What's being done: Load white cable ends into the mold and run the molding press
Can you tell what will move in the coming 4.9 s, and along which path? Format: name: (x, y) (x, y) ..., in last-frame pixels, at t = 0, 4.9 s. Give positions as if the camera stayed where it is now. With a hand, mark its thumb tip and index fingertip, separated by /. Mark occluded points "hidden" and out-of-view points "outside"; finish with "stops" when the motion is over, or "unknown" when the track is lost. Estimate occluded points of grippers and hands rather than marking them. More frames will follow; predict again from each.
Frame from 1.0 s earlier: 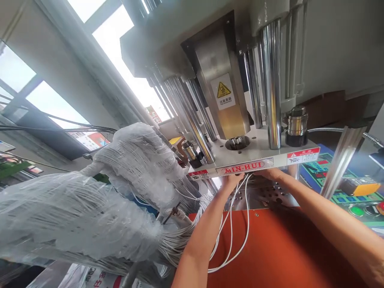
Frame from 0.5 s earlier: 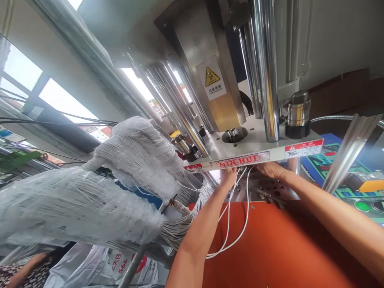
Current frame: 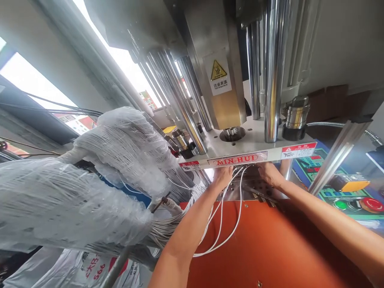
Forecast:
small bunch of white cables: (231, 204) (228, 238)
left hand: (232, 167)/(234, 165) outside

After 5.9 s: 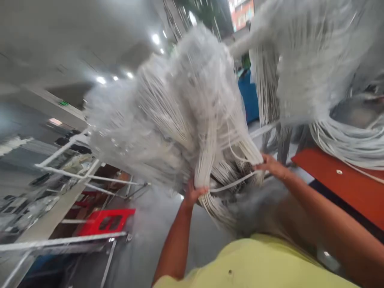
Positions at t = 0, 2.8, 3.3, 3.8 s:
plastic-wrapped bundle of white cables: (210, 104) (273, 62) (258, 85) (264, 78)
left hand: (212, 191)/(211, 188) outside/(267, 9) (256, 101)/(249, 97) unknown

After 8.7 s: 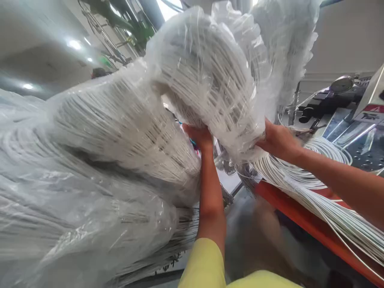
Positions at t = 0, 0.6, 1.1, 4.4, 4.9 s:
plastic-wrapped bundle of white cables: (213, 92) (213, 100) (226, 101) (224, 95) (224, 95)
small bunch of white cables: hidden outside outside (370, 178) outside
left hand: (207, 120)/(186, 119) (251, 239)/(255, 236) (354, 248)/(356, 203) outside outside
right hand: (256, 138)/(256, 122) (310, 181)/(301, 157) outside unknown

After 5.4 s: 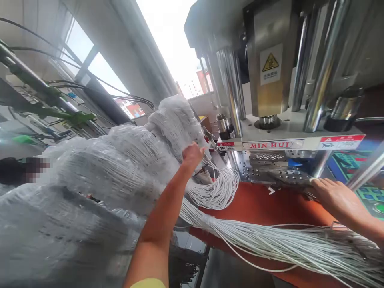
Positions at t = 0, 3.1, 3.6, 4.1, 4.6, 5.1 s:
plastic-wrapped bundle of white cables: (144, 154) (158, 162) (155, 153) (155, 151) (154, 147) (154, 147)
left hand: (206, 146)/(201, 146) (190, 183)/(191, 185) (189, 150)/(197, 151) (193, 156)/(193, 161) (193, 154)/(192, 162) (190, 157)/(185, 165)
right hand: (310, 188)/(314, 191) (224, 193)/(227, 203) unknown

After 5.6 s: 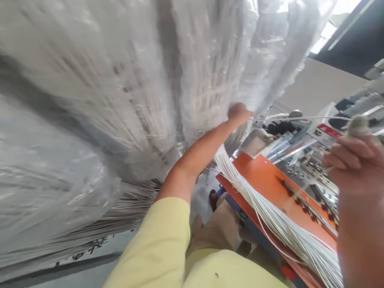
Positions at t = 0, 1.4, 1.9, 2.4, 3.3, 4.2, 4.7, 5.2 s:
plastic-wrapped bundle of white cables: (264, 60) (249, 40) (245, 57) stops
single white cable: (312, 118) hidden hidden (302, 204) (331, 211) (303, 213) (333, 220) (323, 215)
few white cables with connector ends: hidden hidden hidden (324, 239) (337, 238) (351, 252) (382, 266) (374, 253)
left hand: (254, 115)/(247, 113) (252, 105)/(248, 112) (290, 223)/(293, 215) (307, 225)/(302, 222) (304, 210)/(299, 212) (383, 282)/(363, 272) outside/(373, 266) outside/(364, 255)

